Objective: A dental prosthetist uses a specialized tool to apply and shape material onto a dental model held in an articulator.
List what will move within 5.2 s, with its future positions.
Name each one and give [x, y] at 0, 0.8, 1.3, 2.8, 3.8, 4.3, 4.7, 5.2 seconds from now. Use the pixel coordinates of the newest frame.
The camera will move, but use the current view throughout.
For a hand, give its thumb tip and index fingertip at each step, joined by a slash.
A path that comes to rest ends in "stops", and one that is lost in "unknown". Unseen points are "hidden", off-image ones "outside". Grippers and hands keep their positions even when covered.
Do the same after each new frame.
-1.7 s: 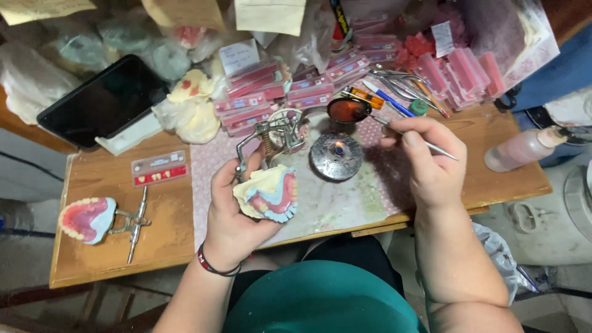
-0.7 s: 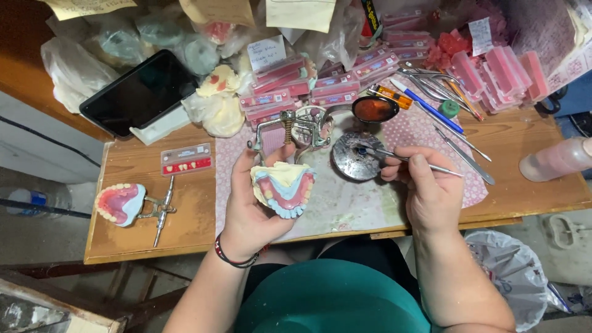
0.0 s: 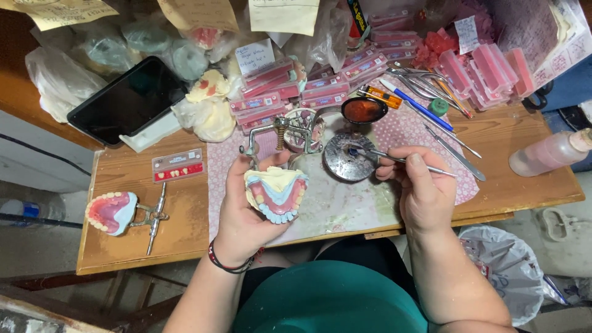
dental model with blue teeth in metal articulator: [276, 182] [284, 187] stops
metal wax spatula: [405, 162] [366, 193] [366, 194] [426, 126] [366, 191] [367, 194] [367, 201] [365, 207]
left hand: [298, 207]/[256, 157] [304, 214]/[265, 154] [303, 217]/[264, 153] [304, 219]/[266, 154] [306, 214]/[271, 155] [301, 215]/[276, 153] [299, 213]/[281, 153] [304, 208]/[280, 156]
right hand: [412, 156]/[395, 153] [377, 193]/[362, 190] [376, 193]/[363, 192] [432, 116]/[416, 117] [377, 192]/[362, 190] [368, 198]/[356, 191] [365, 204]/[355, 197] [362, 214]/[352, 207]

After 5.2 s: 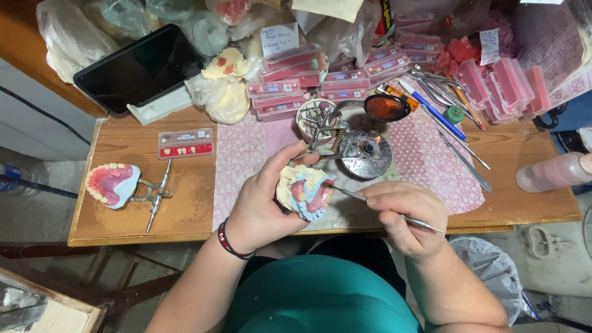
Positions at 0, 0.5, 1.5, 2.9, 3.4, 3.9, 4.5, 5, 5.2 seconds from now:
metal wax spatula: [386, 207] [386, 217] [380, 217] [380, 230] [430, 164] [429, 165] [428, 166] [388, 215] [381, 217]
left hand: [322, 203]/[304, 146] [318, 211]/[301, 147] [319, 211]/[301, 148] [320, 203]/[281, 149] [318, 203]/[274, 140] [323, 203]/[287, 149] [322, 208]/[286, 150] [323, 212]/[288, 149] [324, 207]/[287, 145]
right hand: [383, 215]/[371, 206] [386, 228]/[372, 218] [373, 229]/[362, 212] [384, 248]/[368, 230] [441, 155]/[423, 157] [439, 157]/[423, 158] [438, 157]/[423, 159] [398, 223]/[379, 214] [389, 226]/[371, 217]

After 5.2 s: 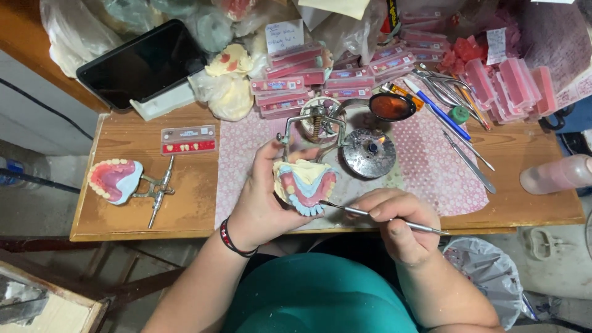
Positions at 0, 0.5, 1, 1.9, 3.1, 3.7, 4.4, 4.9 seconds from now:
dental model with blue teeth in metal articulator: [305, 176] [304, 176] [304, 177] [302, 178] [291, 168] [285, 165] [267, 170] [278, 174]
metal wax spatula: [384, 217] [384, 221] [382, 222] [387, 198] [377, 215] [420, 194] [470, 171] [446, 181]
left hand: [326, 206]/[289, 143] [328, 199]/[288, 143] [328, 198]/[288, 146] [313, 230]/[289, 139] [308, 216]/[275, 136] [308, 210]/[261, 140] [292, 202]/[234, 155] [303, 210]/[247, 162]
right hand: [392, 226]/[374, 217] [392, 231]/[374, 221] [392, 233]/[373, 222] [403, 201]/[375, 196] [387, 237]/[361, 204] [433, 201]/[414, 179] [464, 210]/[453, 142] [455, 190]/[447, 182]

